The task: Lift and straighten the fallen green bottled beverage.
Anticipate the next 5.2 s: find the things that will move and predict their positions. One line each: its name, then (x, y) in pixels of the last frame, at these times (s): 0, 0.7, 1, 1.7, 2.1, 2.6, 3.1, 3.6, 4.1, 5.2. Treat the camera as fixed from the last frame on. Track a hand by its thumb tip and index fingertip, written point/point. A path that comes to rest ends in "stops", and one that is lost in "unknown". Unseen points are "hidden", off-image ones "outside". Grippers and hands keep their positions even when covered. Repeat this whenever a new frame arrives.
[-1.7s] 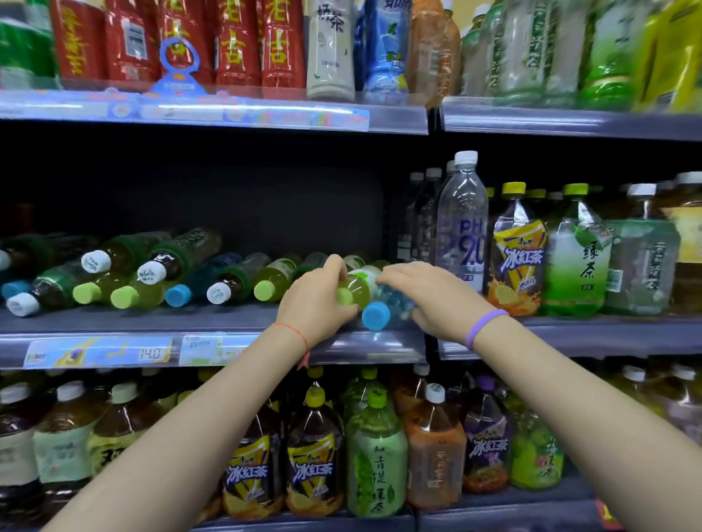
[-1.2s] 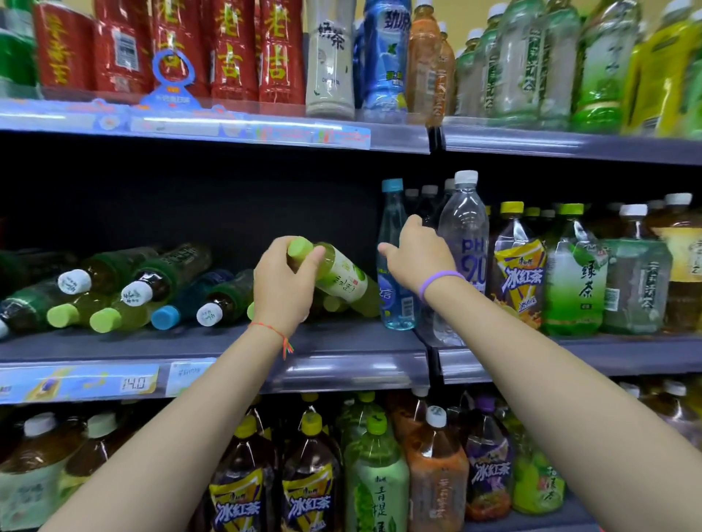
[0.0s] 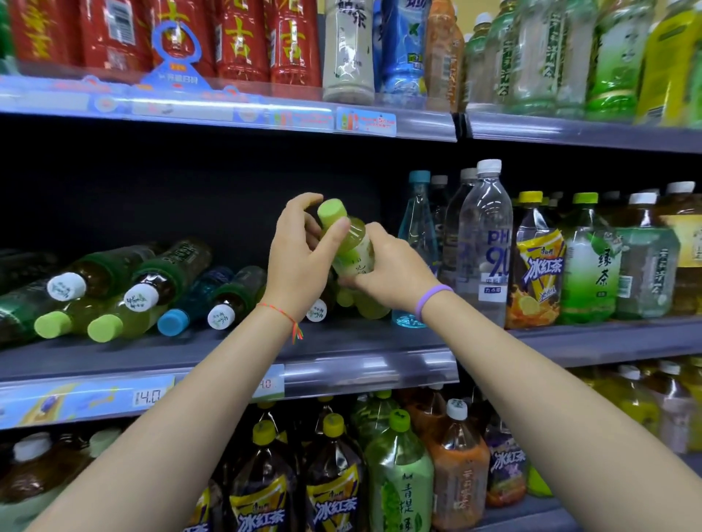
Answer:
blue soda water bottle: (417, 243) (417, 247) (411, 250) (404, 242) (398, 237) (398, 237) (398, 237) hidden hidden hidden
yellow-green drink bottle: (355, 258) (369, 259) (360, 259) (406, 258) (430, 251) (431, 239) stops
yellow-green drink bottle: (346, 296) (346, 296) (346, 296) (346, 296) (346, 296) (363, 284) (359, 270) (378, 256) (397, 254) (383, 240)
white-capped jasmine tea bottle: (320, 302) (320, 302) (320, 302) (320, 302) (320, 302) (320, 302) (320, 302) (320, 302) (320, 302) (335, 264)
left hand: (342, 221)/(325, 200) (387, 290)/(357, 251) (378, 289)/(348, 255) (403, 294)/(381, 276) (369, 293)/(369, 288) (343, 316)/(344, 292) (347, 300)/(335, 259) (398, 273)/(368, 259) (365, 313)/(361, 287) (343, 298)/(314, 251)
right hand: (336, 277)/(358, 244) (404, 286)/(405, 268) (398, 306)/(395, 276) (396, 271)/(420, 245) (426, 295)/(415, 280) (357, 313)/(353, 298) (361, 261)/(363, 246) (372, 210)/(400, 179) (381, 264)/(421, 208) (326, 248)/(339, 234)

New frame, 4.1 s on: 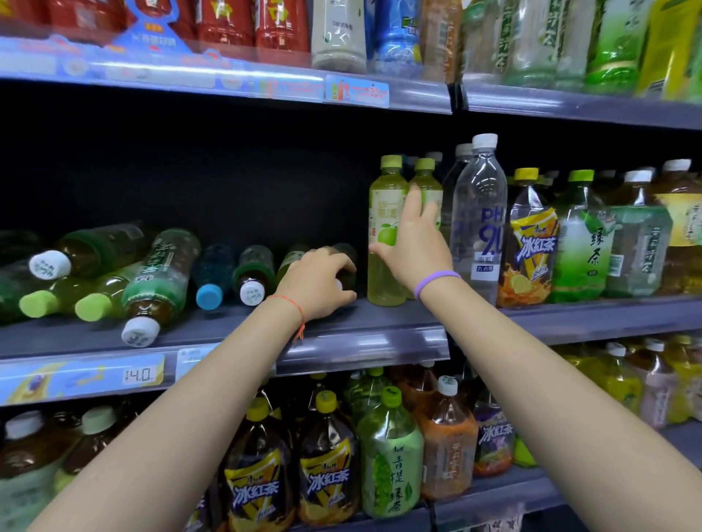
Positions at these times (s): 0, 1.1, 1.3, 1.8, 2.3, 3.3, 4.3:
yellow-green drink bottle: (388, 231) (393, 172) stops
white-capped jasmine tea bottle: (343, 261) (314, 243) (316, 234) (329, 237) (359, 239) (375, 232) (375, 232)
yellow-green drink bottle: (292, 263) hidden hidden hidden (307, 274) (267, 275) (334, 236)
left hand: (356, 292)/(353, 266) (334, 277)/(305, 229) (345, 269)/(312, 232) (350, 264)/(319, 250) (329, 296)/(323, 272) (307, 289)/(293, 253) (345, 259)/(329, 267)
right hand: (373, 243)/(414, 185) (316, 225)/(329, 211) (318, 178)/(335, 172) (319, 227)/(329, 159) (357, 231)/(355, 181) (312, 269)/(308, 248) (352, 228)/(342, 193)

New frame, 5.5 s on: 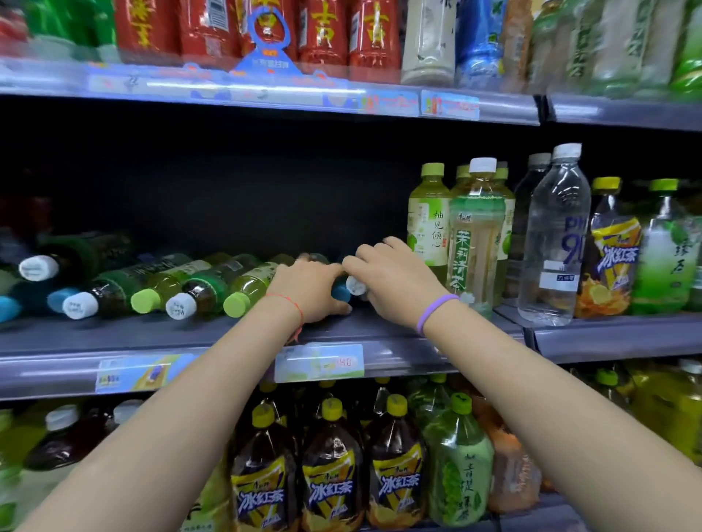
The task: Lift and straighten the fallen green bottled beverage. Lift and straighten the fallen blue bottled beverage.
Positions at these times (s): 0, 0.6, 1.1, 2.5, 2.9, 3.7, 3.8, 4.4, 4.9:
white-capped jasmine tea bottle: (358, 281) (372, 239) (373, 241) hidden (367, 218) stops
blue soda water bottle: (332, 281) (333, 280) (335, 284) (380, 241) (394, 243) (403, 238) stops
white-capped jasmine tea bottle: (268, 289) (268, 289) (268, 289) (268, 289) (276, 290) (289, 292) (280, 285) (320, 234) (335, 234)
left hand: (352, 307)/(342, 277) (347, 295)/(340, 269) (353, 297)/(346, 270) (376, 243)/(358, 216) (362, 253)/(364, 240) (270, 291)/(278, 262) (271, 293)/(276, 260) (331, 280)/(309, 255) (323, 280)/(318, 267)
right hand: (369, 287)/(354, 270) (379, 166)/(390, 163) (357, 267)/(357, 196) (359, 231)/(404, 182) (387, 229)/(400, 196) (310, 294)/(279, 272) (298, 298)/(283, 274) (303, 213)/(342, 185) (336, 247)/(332, 208)

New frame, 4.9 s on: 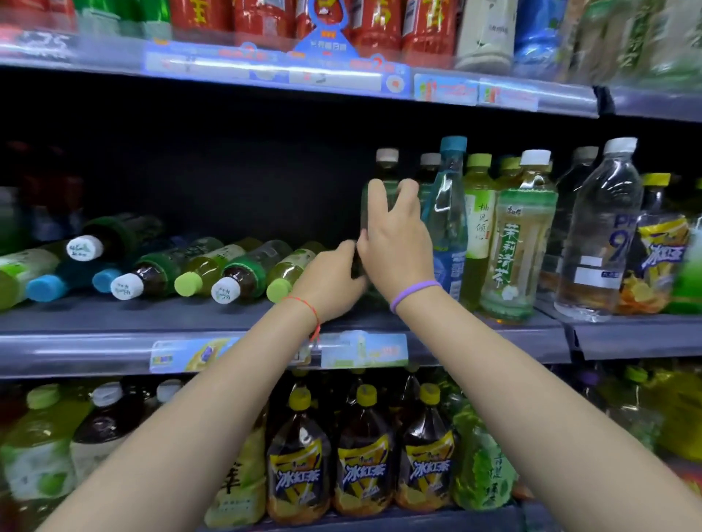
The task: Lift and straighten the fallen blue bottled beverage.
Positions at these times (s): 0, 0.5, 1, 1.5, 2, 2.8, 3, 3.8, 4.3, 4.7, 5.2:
white-capped jasmine tea bottle: (382, 225) (368, 219) stops
yellow-green drink bottle: (294, 272) (295, 277) (288, 270) (309, 227) (312, 227) (312, 214) stops
white-capped jasmine tea bottle: (251, 272) (251, 272) (251, 272) (251, 272) (253, 267) (259, 235) (279, 228) (351, 228) stops
yellow-green drink bottle: (214, 269) (214, 269) (214, 269) (214, 269) (214, 269) (214, 269) (214, 269) (214, 259) (214, 252) (210, 224) (236, 225)
left hand: (364, 270)/(357, 257) (269, 260)/(277, 250) (263, 289)/(266, 256) (260, 296)/(275, 257) (252, 295)/(250, 257) (264, 204)/(240, 183) (274, 214)/(269, 203) (256, 257)/(258, 245) (208, 256)/(208, 232) (217, 233)/(216, 212) (247, 273)/(246, 223)
right hand: (378, 238)/(376, 198) (313, 280)/(284, 253) (293, 292)/(279, 241) (287, 202)/(323, 196) (292, 246)/(332, 229) (238, 280)/(253, 238) (256, 256)/(285, 232) (257, 230)/(280, 237) (234, 286)/(231, 234) (187, 235)/(237, 213) (233, 251)/(269, 238)

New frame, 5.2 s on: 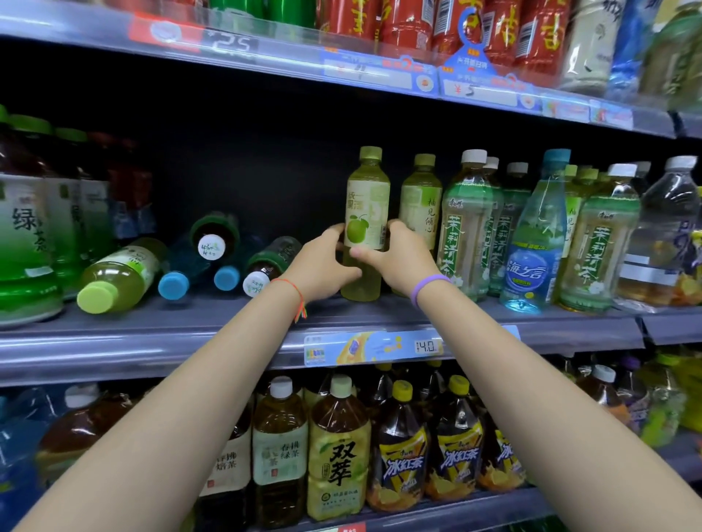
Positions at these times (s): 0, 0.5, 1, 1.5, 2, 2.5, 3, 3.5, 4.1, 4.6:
white-capped jasmine tea bottle: (270, 267) (291, 270) (311, 274) (318, 266) (343, 224) (370, 226) (370, 217) stops
blue soda water bottle: (234, 270) (234, 270) (234, 270) hidden hidden hidden (278, 260) (297, 225) (314, 219) (308, 208)
white-capped jasmine tea bottle: (215, 237) (215, 237) (215, 237) (215, 237) (215, 237) (215, 237) hidden hidden hidden (249, 254)
left hand: (361, 271)/(352, 223) (345, 256)/(353, 238) (288, 286)/(288, 274) (289, 265)/(282, 264) (352, 268)/(326, 240) (322, 265)/(315, 246) (290, 276)/(276, 259) (318, 217)/(300, 193) (295, 217)/(302, 213) (274, 275)/(265, 247)
right hand: (351, 250)/(375, 237) (360, 247)/(364, 248) (329, 282)/(294, 253) (319, 281)/(302, 243) (325, 189)/(357, 175) (354, 205)/(380, 169) (310, 265)/(293, 244) (290, 262)/(294, 229) (302, 211)/(340, 193) (299, 232)/(289, 196)

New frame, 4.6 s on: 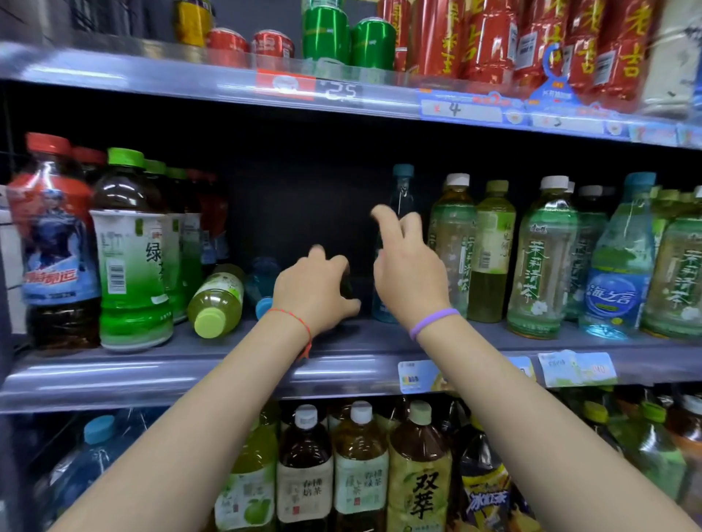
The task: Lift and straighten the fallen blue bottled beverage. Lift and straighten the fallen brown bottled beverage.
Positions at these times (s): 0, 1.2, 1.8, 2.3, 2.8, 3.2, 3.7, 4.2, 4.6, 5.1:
white-capped jasmine tea bottle: (335, 280) (330, 251) (383, 257) (373, 250) stops
blue soda water bottle: (263, 285) (263, 285) (263, 285) (273, 300) (285, 264) (301, 243) (329, 244) (328, 232) stops
yellow-green drink bottle: (217, 302) (217, 302) (217, 302) hidden hidden hidden hidden (271, 303) (264, 270) (287, 244)
left hand: (356, 300)/(345, 273) (358, 278)/(322, 209) (373, 297)/(368, 248) (253, 300)/(266, 291) (281, 297)/(277, 241) (315, 263)/(286, 217) (315, 296)/(300, 256) (286, 311)/(263, 281) (275, 260)/(256, 238) (293, 282)/(263, 239)
right hand: (382, 259)/(373, 224) (332, 257)/(344, 211) (383, 232)/(425, 198) (278, 305)/(243, 301) (271, 256)/(275, 241) (289, 216)/(314, 189) (333, 252)/(341, 214) (295, 288)/(281, 282) (255, 284)/(256, 243) (263, 201)/(296, 188)

